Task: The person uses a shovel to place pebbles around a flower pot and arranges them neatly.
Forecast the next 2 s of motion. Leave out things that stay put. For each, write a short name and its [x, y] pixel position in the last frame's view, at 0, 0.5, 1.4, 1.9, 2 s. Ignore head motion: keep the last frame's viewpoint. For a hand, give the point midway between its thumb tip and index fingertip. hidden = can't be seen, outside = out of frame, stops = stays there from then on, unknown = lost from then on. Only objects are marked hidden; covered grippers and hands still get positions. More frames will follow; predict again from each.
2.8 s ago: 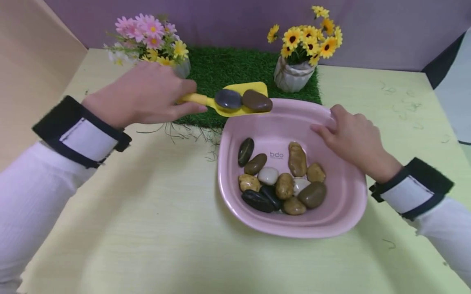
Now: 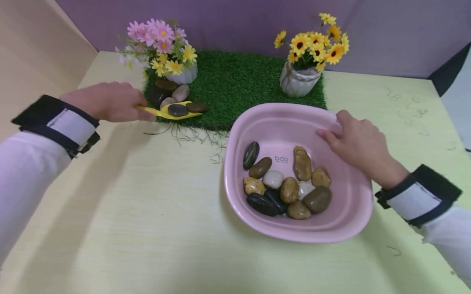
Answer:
yellow toy shovel: [163, 114] [164, 115] [152, 116] [162, 98] [166, 90]
round dark grey pebble: [178, 109] [181, 110] [183, 112] [181, 121] [181, 121]
left hand: [152, 115] [146, 124] [129, 122] [139, 106] [142, 101]

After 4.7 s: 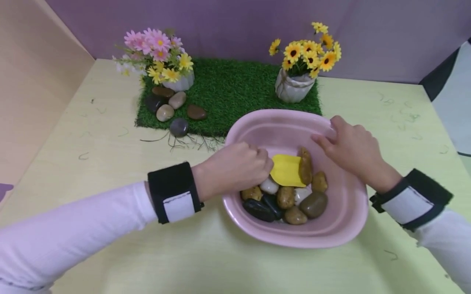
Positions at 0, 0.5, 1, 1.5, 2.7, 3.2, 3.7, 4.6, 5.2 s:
yellow toy shovel: [278, 167] [277, 170] [280, 162] [274, 159] hidden [295, 183] [286, 186] stops
long tan pebble: [305, 166] [313, 171] [299, 166] stops
oval golden-brown pebble: [286, 197] [286, 197] [286, 197] [286, 197] hidden [280, 192] [276, 187] stops
left hand: [263, 165] [263, 168] [264, 149] [260, 146] unknown

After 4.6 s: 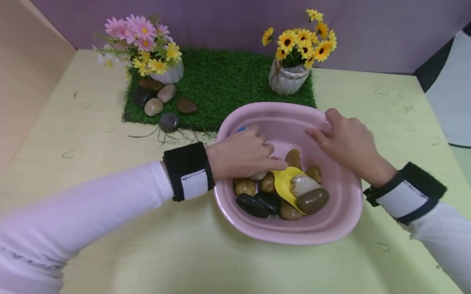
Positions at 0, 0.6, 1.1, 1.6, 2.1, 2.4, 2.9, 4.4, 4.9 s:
yellow toy shovel: [282, 178] [280, 179] [279, 180] [284, 182] [284, 177] [278, 182] [283, 183] [226, 110] [195, 84]
white speckled pebble: [303, 185] [298, 188] [298, 189] [304, 192] [305, 189] [298, 192] [304, 195] [248, 111] [214, 83]
large olive-brown pebble: [313, 200] [312, 199] [314, 201] [324, 203] [322, 203] [313, 205] [323, 207] [269, 113] [235, 81]
left hand: [275, 163] [270, 174] [265, 172] [260, 172] [261, 167] [258, 170] [263, 178] [198, 112] [171, 88]

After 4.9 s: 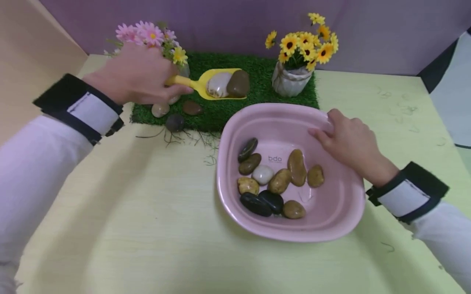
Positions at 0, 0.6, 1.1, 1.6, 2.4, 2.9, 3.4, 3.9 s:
yellow toy shovel: [200, 86] [181, 77] [170, 85] [168, 98] [159, 99] [156, 96] [151, 94] [140, 96]
white speckled pebble: [219, 85] [200, 74] [188, 84] [183, 96] [179, 99] [183, 96] [182, 97] [185, 101]
large olive-brown pebble: [238, 83] [219, 71] [205, 82] [199, 94] [195, 97] [200, 97] stops
left hand: [177, 90] [157, 81] [147, 89] [146, 100] [137, 101] [134, 102] [128, 103] [114, 103]

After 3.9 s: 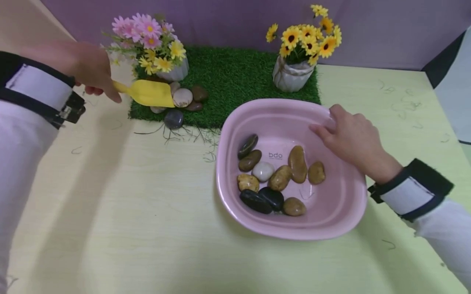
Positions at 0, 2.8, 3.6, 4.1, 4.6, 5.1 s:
yellow toy shovel: [138, 91] [262, 130] [248, 138] [259, 145] [261, 152] [270, 157]
dark green oblong pebble: [248, 145] [254, 146] [253, 164] [280, 151] [281, 155] [288, 171]
brown oblong pebble: [249, 161] [249, 161] [248, 172] [288, 168] [292, 169] [299, 165]
long tan pebble: [297, 164] [297, 164] [297, 164] [300, 157] [300, 156] [301, 147]
round pale grey pebble: [263, 171] [263, 171] [269, 176] [292, 186] stops
oval golden-brown pebble: [280, 178] [280, 178] [286, 181] [312, 189] stops
small tan pebble: [316, 172] [316, 172] [316, 172] [317, 164] [318, 164] [313, 161]
left hand: [111, 99] [250, 106] [244, 112] [240, 141] [247, 153] [258, 158]

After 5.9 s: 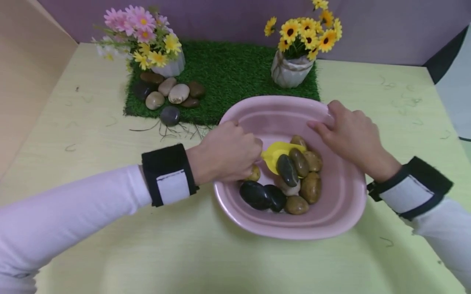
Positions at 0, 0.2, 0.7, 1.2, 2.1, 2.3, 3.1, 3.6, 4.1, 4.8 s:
yellow toy shovel: [269, 155] [273, 152] [281, 165] [283, 170] [285, 176] [286, 177] [285, 160] [249, 99] [196, 80] [173, 86]
dark green oblong pebble: [288, 170] [292, 163] [299, 173] [300, 180] [303, 191] [305, 191] [307, 170] [273, 104] [215, 80] [190, 86]
brown oblong pebble: [299, 162] [304, 154] [317, 172] [319, 180] [327, 196] [330, 197] [331, 171] [298, 99] [234, 73] [206, 80]
small tan pebble: [313, 161] [321, 155] [312, 156] [303, 157] stops
left hand: [254, 164] [254, 161] [265, 162] [269, 164] [269, 170] [269, 172] [261, 153] [218, 104] [171, 87] [151, 94]

